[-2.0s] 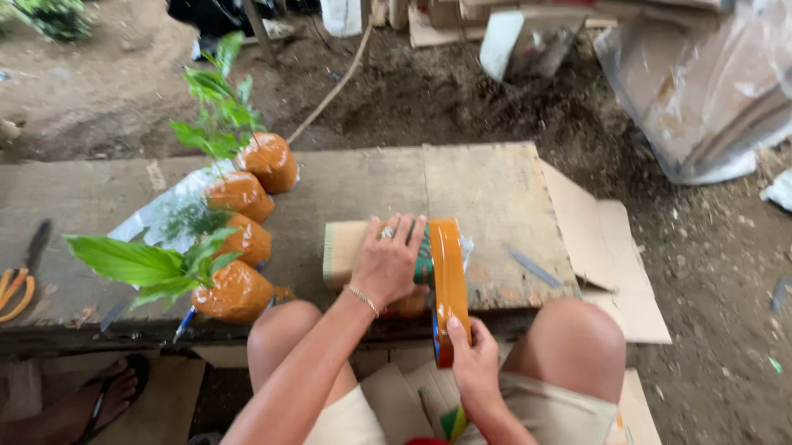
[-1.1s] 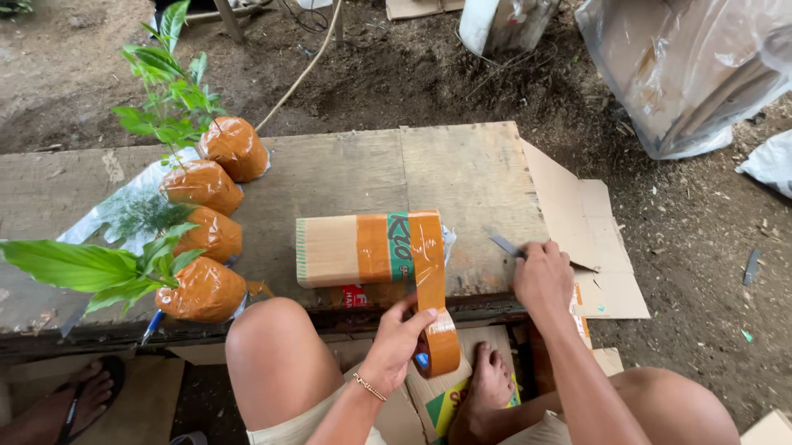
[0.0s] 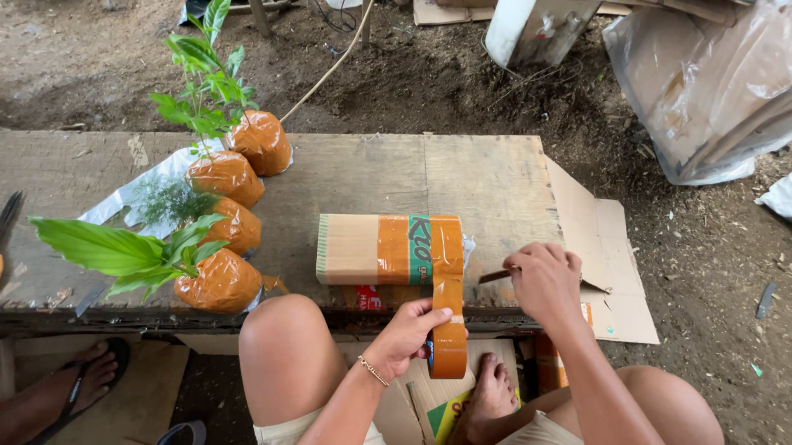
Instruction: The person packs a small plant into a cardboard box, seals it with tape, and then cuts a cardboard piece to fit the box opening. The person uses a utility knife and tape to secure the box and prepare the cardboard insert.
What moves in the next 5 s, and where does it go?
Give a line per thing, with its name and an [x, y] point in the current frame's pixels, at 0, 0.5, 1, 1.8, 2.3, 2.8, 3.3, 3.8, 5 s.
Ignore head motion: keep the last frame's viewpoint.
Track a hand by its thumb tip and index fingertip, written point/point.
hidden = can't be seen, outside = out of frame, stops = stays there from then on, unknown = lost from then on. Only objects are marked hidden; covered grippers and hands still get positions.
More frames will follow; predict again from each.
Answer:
taped cardboard box: [390, 250] [384, 249] [385, 245] [440, 206] [437, 223] [453, 230] [434, 292] [416, 293] [445, 220]
orange tape roll: [448, 350] [433, 357] [413, 393] [417, 386] [417, 384] [422, 341] [338, 228] [342, 232] [332, 202]
utility knife blade: [497, 276] [511, 264] stops
left hand: [450, 311]/[459, 315] [444, 319]/[453, 325] [436, 380]/[445, 386] [439, 377]/[444, 383] [436, 378]/[442, 384] [424, 337]/[438, 337] [364, 272]/[352, 214] [388, 269]/[365, 226] [390, 296]/[389, 289]
right hand: [513, 267]/[508, 264] [397, 251]/[420, 200] [407, 289]/[385, 228] [429, 259]/[450, 188] [434, 280]/[433, 245] [442, 287]/[443, 261] [484, 280]/[439, 269] [459, 330]/[435, 251] [452, 280]/[477, 250]

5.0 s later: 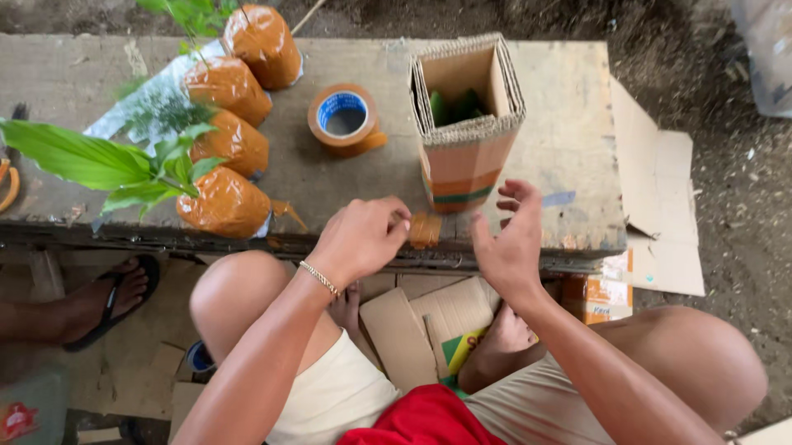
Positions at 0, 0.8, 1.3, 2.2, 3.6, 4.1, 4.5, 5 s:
taped cardboard box: [465, 133] [465, 133] [465, 133] [465, 133] [559, 26] stops
utility knife blade: [554, 200] [554, 200] [554, 200] [554, 200] [554, 200] [527, 215] [506, 195] [447, 147]
cardboard lid piece: hidden hidden hidden [231, 281] [425, 163] [431, 154] [435, 161] [433, 164]
left hand: [403, 227]/[403, 219] [374, 316]/[383, 293] [367, 324]/[370, 319] [222, 273]/[237, 280] [416, 160]/[423, 150] [407, 146]/[441, 118] [411, 154]/[415, 140] [408, 160]/[409, 146]
right hand: [477, 211]/[510, 178] [438, 313]/[427, 299] [359, 302]/[345, 285] [250, 292]/[259, 298] [492, 80]/[620, 14] [554, 256]/[557, 205] [519, 229]/[525, 214] [471, 167]/[473, 151]

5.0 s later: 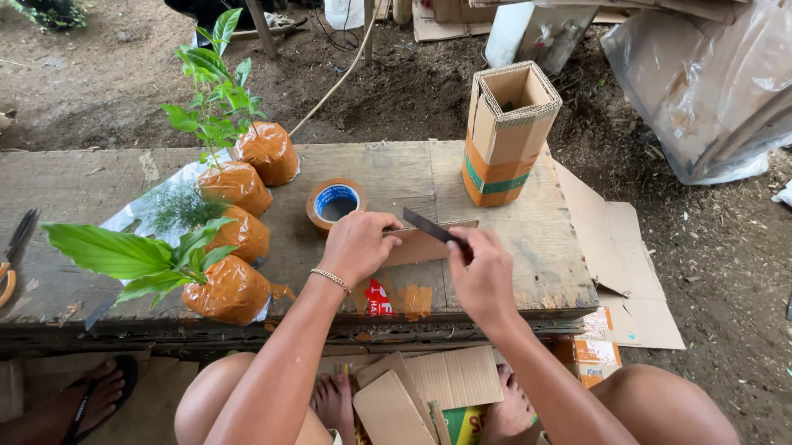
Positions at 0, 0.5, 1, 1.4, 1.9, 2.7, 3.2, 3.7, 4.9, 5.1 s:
utility knife blade: [432, 229] [453, 222] [433, 218] [425, 224] [425, 226] [427, 221] [426, 227] [426, 217] [426, 237] [427, 239]
left hand: [399, 242]/[398, 230] [391, 236]/[395, 224] [390, 237]/[412, 222] [391, 240]/[416, 224] [391, 243]/[416, 226] [399, 240]/[408, 224] [396, 244]/[418, 225] [396, 243]/[417, 226] [405, 228]/[401, 227] [410, 231]/[409, 222]
right hand: [454, 244]/[454, 230] [452, 245]/[444, 268] [432, 251]/[444, 260] [428, 250]/[438, 258] [427, 254]/[438, 261] [426, 252]/[438, 263] [427, 252]/[440, 261] [428, 251]/[440, 259] [428, 263]/[440, 271] [430, 266]/[442, 275]

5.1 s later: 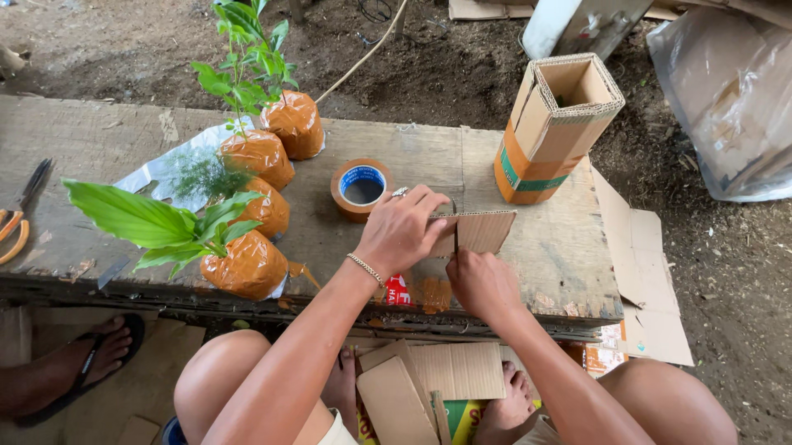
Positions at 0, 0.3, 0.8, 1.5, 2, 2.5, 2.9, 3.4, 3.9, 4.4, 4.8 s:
utility knife blade: [455, 232] [457, 235] [452, 211] [453, 256] [458, 249] [452, 248] [452, 268] [509, 255] [527, 250] [551, 244] [551, 244]
cardboard lid piece: [450, 235] [449, 237] [453, 235] [451, 232] [455, 232] [452, 228] [452, 228] [429, 213] [435, 231] [585, 159] [661, 146]
left hand: [441, 223]/[440, 213] [448, 225]/[442, 223] [458, 226]/[445, 221] [453, 218]/[442, 210] [464, 229]/[451, 220] [459, 228]/[448, 212] [459, 225]/[447, 211] [435, 205]/[422, 187] [444, 216]/[439, 201] [483, 199]/[460, 131] [589, 138]/[544, 39]
right hand: [453, 260]/[464, 270] [461, 256]/[471, 273] [457, 248]/[465, 254] [455, 282]/[465, 296] [471, 275]/[474, 281] [457, 258]/[460, 268] [464, 295]/[471, 306] [521, 273]/[539, 281] [528, 211]/[500, 209] [608, 192]/[609, 186] [645, 178]/[643, 172]

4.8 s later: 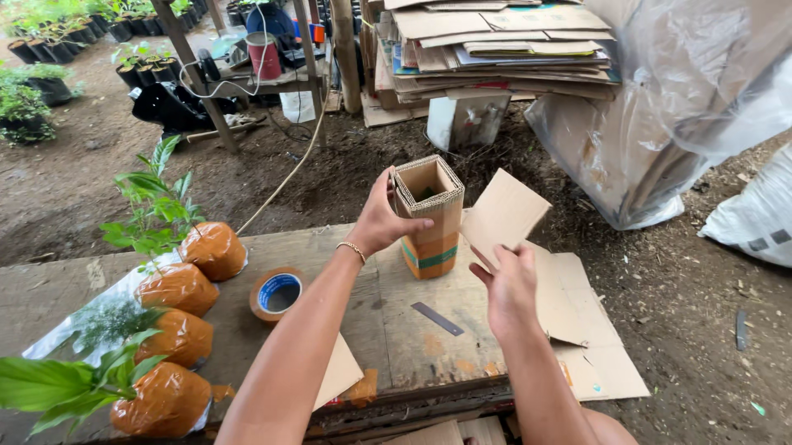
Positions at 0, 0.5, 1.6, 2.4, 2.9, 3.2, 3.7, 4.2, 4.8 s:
taped cardboard box: [428, 219] [371, 274] [355, 312] [354, 309] [359, 297] [348, 284] stops
cardboard lid piece: [504, 218] [418, 219] [369, 306] [362, 300] [362, 288] [379, 272] [452, 291] [444, 389] [428, 376]
left hand: [440, 225]/[394, 157] [389, 298]/[313, 233] [371, 352]/[319, 269] [367, 347]/[345, 284] [367, 336]/[343, 272] [361, 312]/[297, 233] [341, 291]/[308, 251] [438, 371]/[432, 371] [426, 361]/[426, 358]
right hand: [500, 245]/[500, 240] [424, 250]/[431, 235] [369, 356]/[369, 300] [369, 357]/[362, 288] [379, 337]/[376, 250] [403, 288]/[392, 268] [477, 302]/[470, 299] [472, 391]/[465, 375] [456, 334]/[467, 329]

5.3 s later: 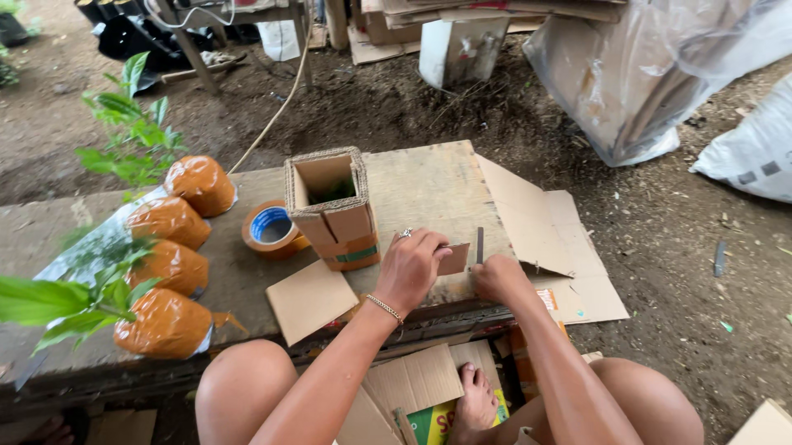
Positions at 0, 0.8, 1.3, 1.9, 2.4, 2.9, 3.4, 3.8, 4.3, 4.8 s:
utility knife blade: [480, 246] [456, 229] [456, 228] [455, 231] [454, 220] [454, 242] [453, 247] [455, 251] [451, 224] [455, 260]
right hand: [472, 263]/[487, 276] [453, 258]/[463, 266] [454, 257]/[463, 267] [452, 259]/[463, 268] [452, 252]/[461, 260] [452, 272]/[463, 279] [451, 273]/[462, 289] [461, 272]/[472, 289] [454, 254]/[463, 266] [453, 283]/[465, 294]

